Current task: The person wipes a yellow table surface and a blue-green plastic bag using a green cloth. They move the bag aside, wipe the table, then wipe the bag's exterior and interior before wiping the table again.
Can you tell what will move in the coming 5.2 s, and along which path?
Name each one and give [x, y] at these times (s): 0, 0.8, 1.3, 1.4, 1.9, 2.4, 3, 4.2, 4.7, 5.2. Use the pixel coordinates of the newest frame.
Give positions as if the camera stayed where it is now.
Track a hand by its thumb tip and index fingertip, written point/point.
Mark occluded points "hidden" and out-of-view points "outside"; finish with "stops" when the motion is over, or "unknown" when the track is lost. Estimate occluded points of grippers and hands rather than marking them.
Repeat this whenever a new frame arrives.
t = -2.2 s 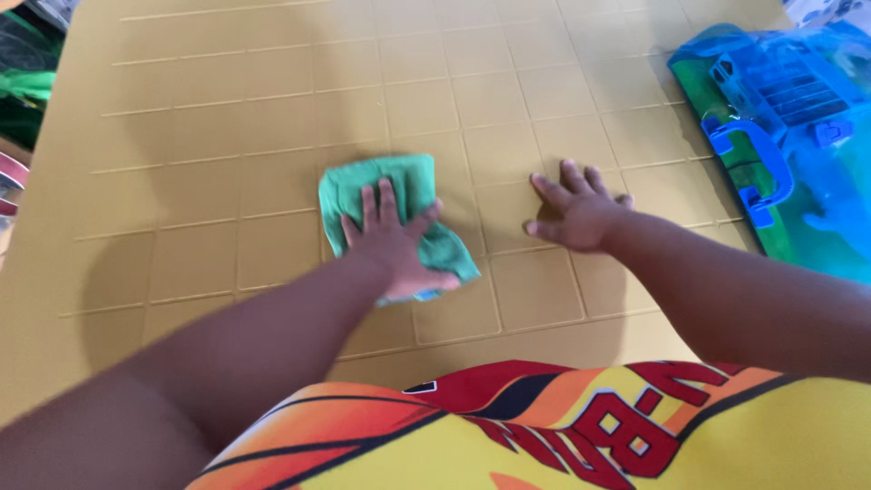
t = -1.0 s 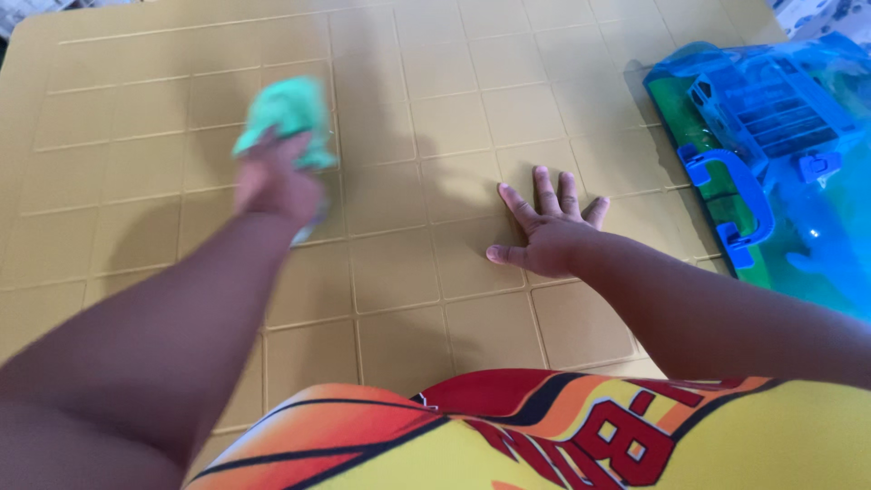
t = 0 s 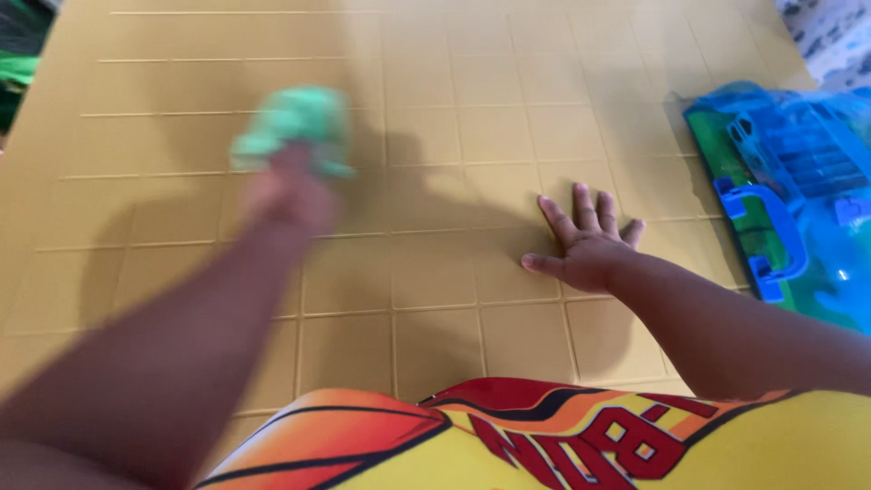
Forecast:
green cloth: [294, 136] [279, 192] [313, 224] [244, 211] [403, 266] [243, 204] [251, 184] [409, 278] [116, 242] [176, 255]
left hand: [349, 179]/[356, 156] [302, 211]/[301, 200] [324, 273]/[346, 249] [267, 268]/[286, 227] [398, 321]/[426, 291] [254, 277]/[291, 230] [287, 240]/[290, 212] [411, 324]/[434, 291] [151, 292]/[154, 255] [202, 300]/[212, 274]
right hand: [523, 263]/[543, 200] [506, 242]/[535, 194] [500, 260]/[510, 215] [500, 262]/[510, 216] [494, 277]/[500, 230] [507, 258]/[509, 211] [506, 257]/[509, 210] [502, 259]/[512, 210] [511, 250]/[516, 204] [487, 260]/[493, 214]

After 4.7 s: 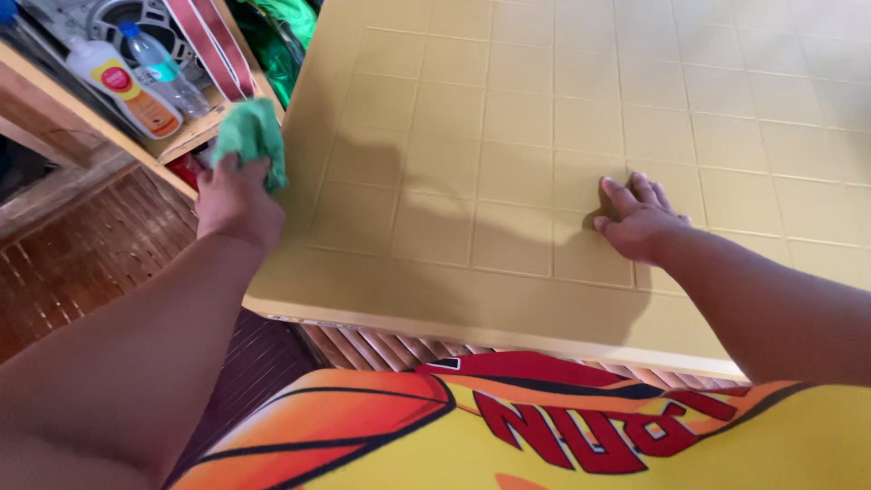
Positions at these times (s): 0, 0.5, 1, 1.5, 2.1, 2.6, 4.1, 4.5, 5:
green cloth: [248, 147] [290, 171] [550, 229] [277, 148] [462, 211] [208, 162] [423, 144] [385, 84] [521, 149]
left hand: [268, 199]/[274, 166] [305, 216]/[315, 196] [550, 276]/[574, 243] [316, 185]/[309, 163] [463, 269]/[484, 230] [236, 216]/[230, 181] [413, 191]/[429, 163] [400, 118]/[391, 105] [510, 191]/[539, 175]
right hand: [596, 220]/[607, 178] [571, 227]/[581, 185] [606, 203]/[607, 192] [586, 243]/[607, 196] [549, 250]/[556, 199] [553, 232]/[565, 189] [546, 230]/[561, 184] [596, 210]/[625, 175] [591, 223]/[619, 170]

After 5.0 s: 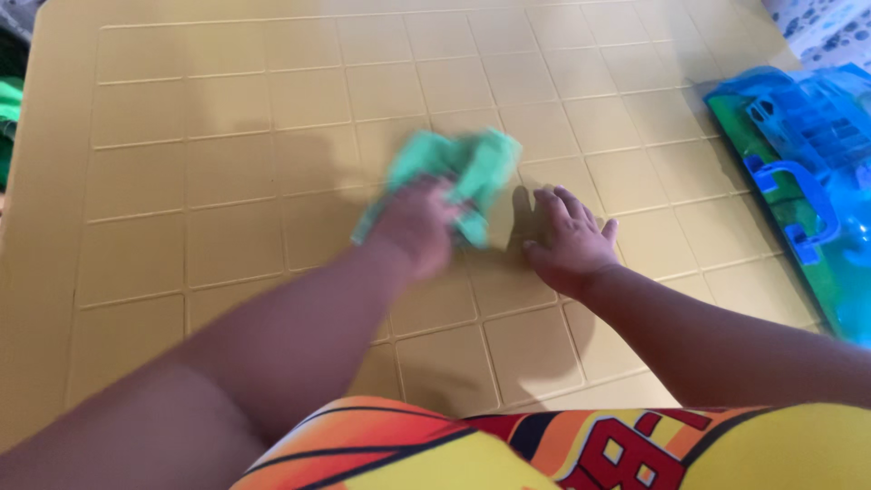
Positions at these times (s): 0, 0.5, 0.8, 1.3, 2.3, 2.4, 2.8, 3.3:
green cloth: [444, 184] [97, 144] [462, 182] [418, 126] [498, 199] [497, 191] [447, 109] [172, 120]
left hand: [441, 229]/[467, 206] [172, 185]/[145, 159] [470, 253]/[475, 210] [444, 175]/[448, 146] [530, 270]/[539, 220] [531, 260]/[539, 211] [485, 131]/[484, 104] [211, 103]/[172, 83]
right hand: [526, 247]/[543, 189] [529, 242]/[540, 193] [543, 218]/[555, 181] [528, 225]/[535, 187] [535, 198]/[540, 165] [531, 201]/[537, 166] [508, 220]/[514, 178] [500, 227]/[501, 195]

